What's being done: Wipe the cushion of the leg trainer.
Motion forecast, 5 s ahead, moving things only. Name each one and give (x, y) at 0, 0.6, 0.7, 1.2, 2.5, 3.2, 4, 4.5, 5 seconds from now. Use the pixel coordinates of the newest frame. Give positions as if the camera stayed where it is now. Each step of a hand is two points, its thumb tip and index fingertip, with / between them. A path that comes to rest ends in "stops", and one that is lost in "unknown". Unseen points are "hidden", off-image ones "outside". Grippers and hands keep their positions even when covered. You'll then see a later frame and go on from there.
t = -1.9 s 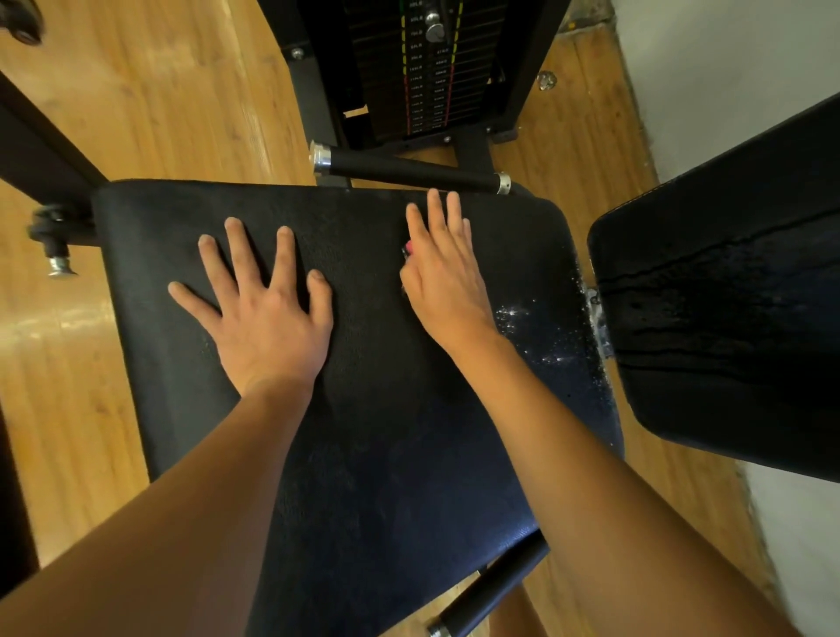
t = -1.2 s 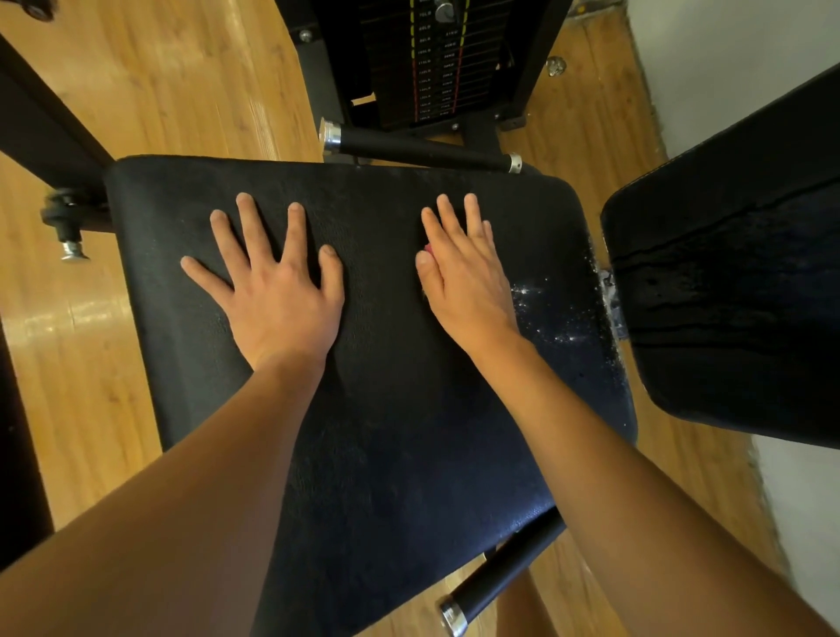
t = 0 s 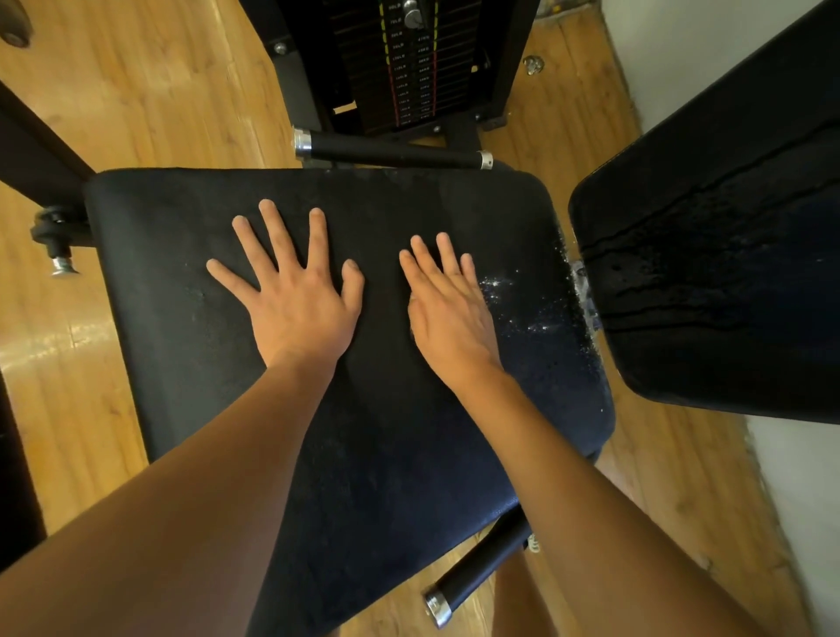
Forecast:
right hand: (419, 292)/(411, 249) (442, 353)/(432, 312) (439, 345)/(429, 305) (440, 339)/(434, 295) (438, 302)/(432, 257) (444, 339)/(440, 293) (470, 422)/(461, 378) (481, 446)/(475, 402) (482, 451)/(467, 425)

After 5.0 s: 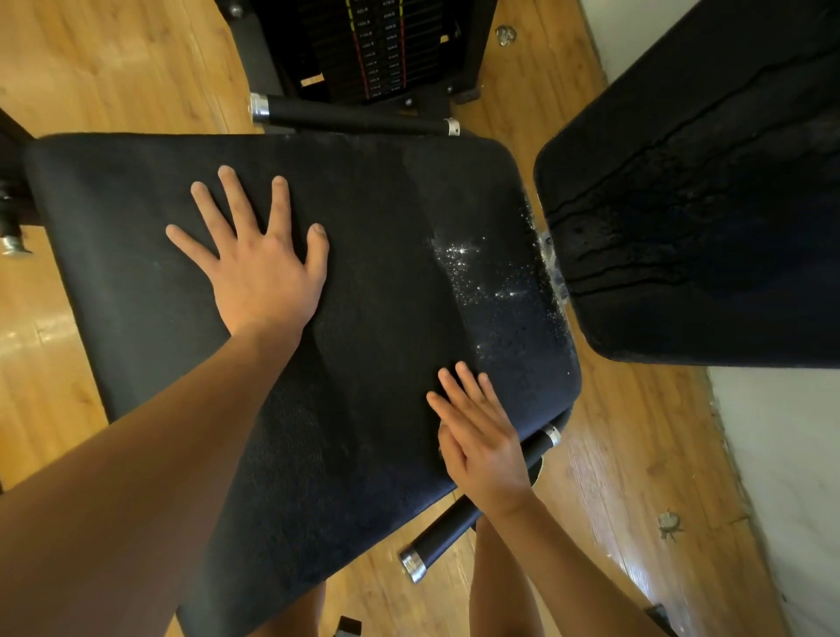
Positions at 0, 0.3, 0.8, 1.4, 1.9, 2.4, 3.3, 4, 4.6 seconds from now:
small pink cloth: hidden (419, 353) (399, 269) (376, 177) (387, 195) (398, 214) hidden (408, 280) hidden
right hand: (449, 413)/(435, 389) (431, 318)/(418, 296) (364, 148)/(352, 124) (379, 178)/(380, 134) (376, 147)/(377, 106) (403, 215)/(403, 168) (401, 224)/(406, 171) (414, 282)/(415, 234) (409, 262)/(412, 210)

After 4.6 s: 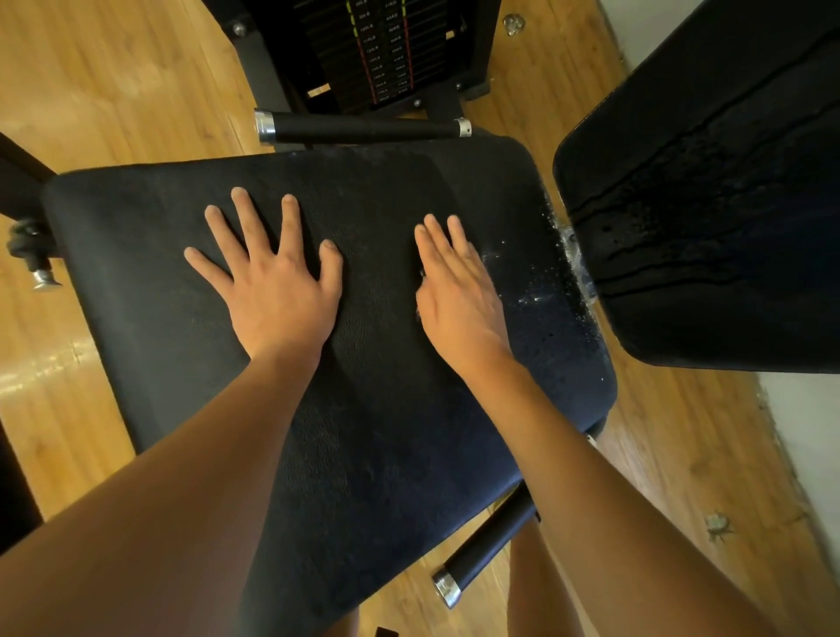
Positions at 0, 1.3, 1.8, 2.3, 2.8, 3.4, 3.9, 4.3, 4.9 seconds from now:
small pink cloth: hidden (434, 337) hidden hidden hidden (501, 449) (451, 348) (438, 296) (421, 226)
right hand: (428, 275)/(427, 221) (446, 308)/(437, 255) (474, 374)/(461, 328) (469, 358)/(456, 308) (482, 380)/(470, 335) (482, 415)/(481, 374) (459, 309)/(450, 274) (397, 157)/(381, 115) (426, 223)/(420, 183)

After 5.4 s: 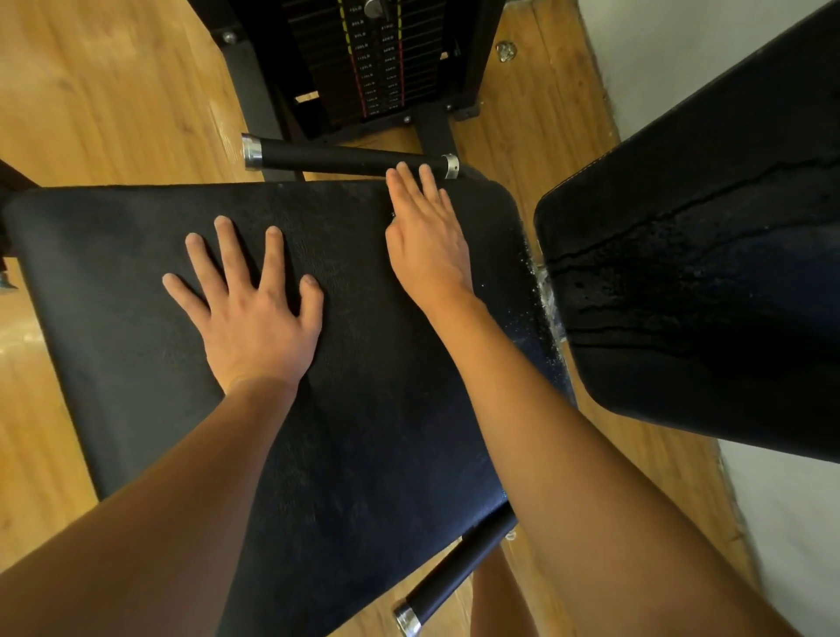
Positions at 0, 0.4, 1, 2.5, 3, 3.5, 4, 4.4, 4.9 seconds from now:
right hand: (399, 217)/(398, 167) (414, 285)/(412, 233) (416, 301)/(414, 251) (435, 319)/(433, 266) (441, 341)/(439, 293) (454, 389)/(446, 341) (449, 366)/(443, 320) (487, 462)/(476, 415) (456, 374)/(447, 329)

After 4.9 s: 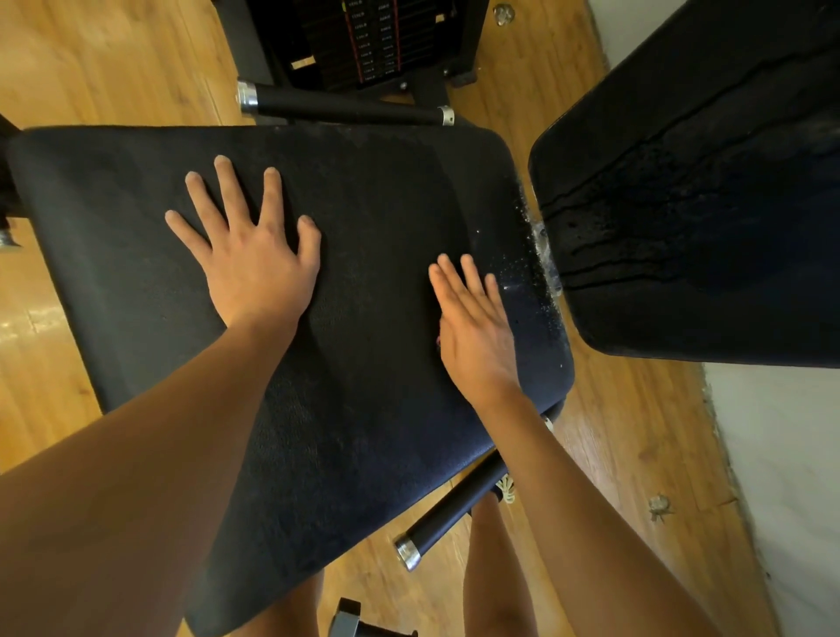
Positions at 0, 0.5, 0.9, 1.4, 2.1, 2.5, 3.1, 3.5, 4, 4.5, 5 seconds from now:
small pink cloth: hidden hidden (412, 142) (404, 135) (408, 153) (415, 172) (431, 203) (427, 187) (442, 223) (446, 244) (445, 227)
left hand: (299, 217)/(262, 173) (299, 220)/(263, 173) (298, 219)/(263, 173) (299, 217)/(264, 171) (299, 218)/(264, 172) (298, 217)/(263, 171) (298, 217)/(264, 171) (303, 219)/(273, 173) (338, 229)/(303, 178) stops
right hand: (452, 312)/(442, 269) (410, 158)/(396, 103) (402, 133)/(428, 90) (405, 130)/(404, 101) (410, 149)/(412, 109) (418, 170)/(423, 128) (434, 203)/(434, 158) (432, 186)/(434, 138) (446, 224)/(449, 178) (451, 247)/(454, 199) (450, 232)/(459, 186)

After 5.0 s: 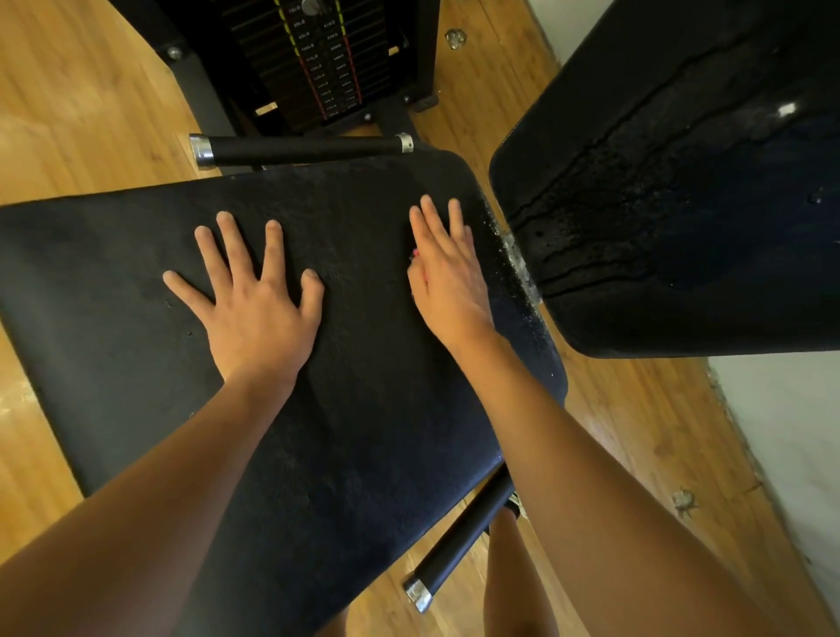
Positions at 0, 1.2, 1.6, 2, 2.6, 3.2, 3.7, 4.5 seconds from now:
small pink cloth: (415, 255) (451, 389) (424, 323) (464, 404) (464, 403) (397, 224) (388, 178) (407, 198)
right hand: (421, 260)/(423, 213) (458, 391)/(453, 343) (433, 327)/(432, 279) (470, 403)/(458, 358) (471, 394)/(459, 358) (401, 196)/(372, 153) (391, 172)/(384, 133) (402, 186)/(398, 151)

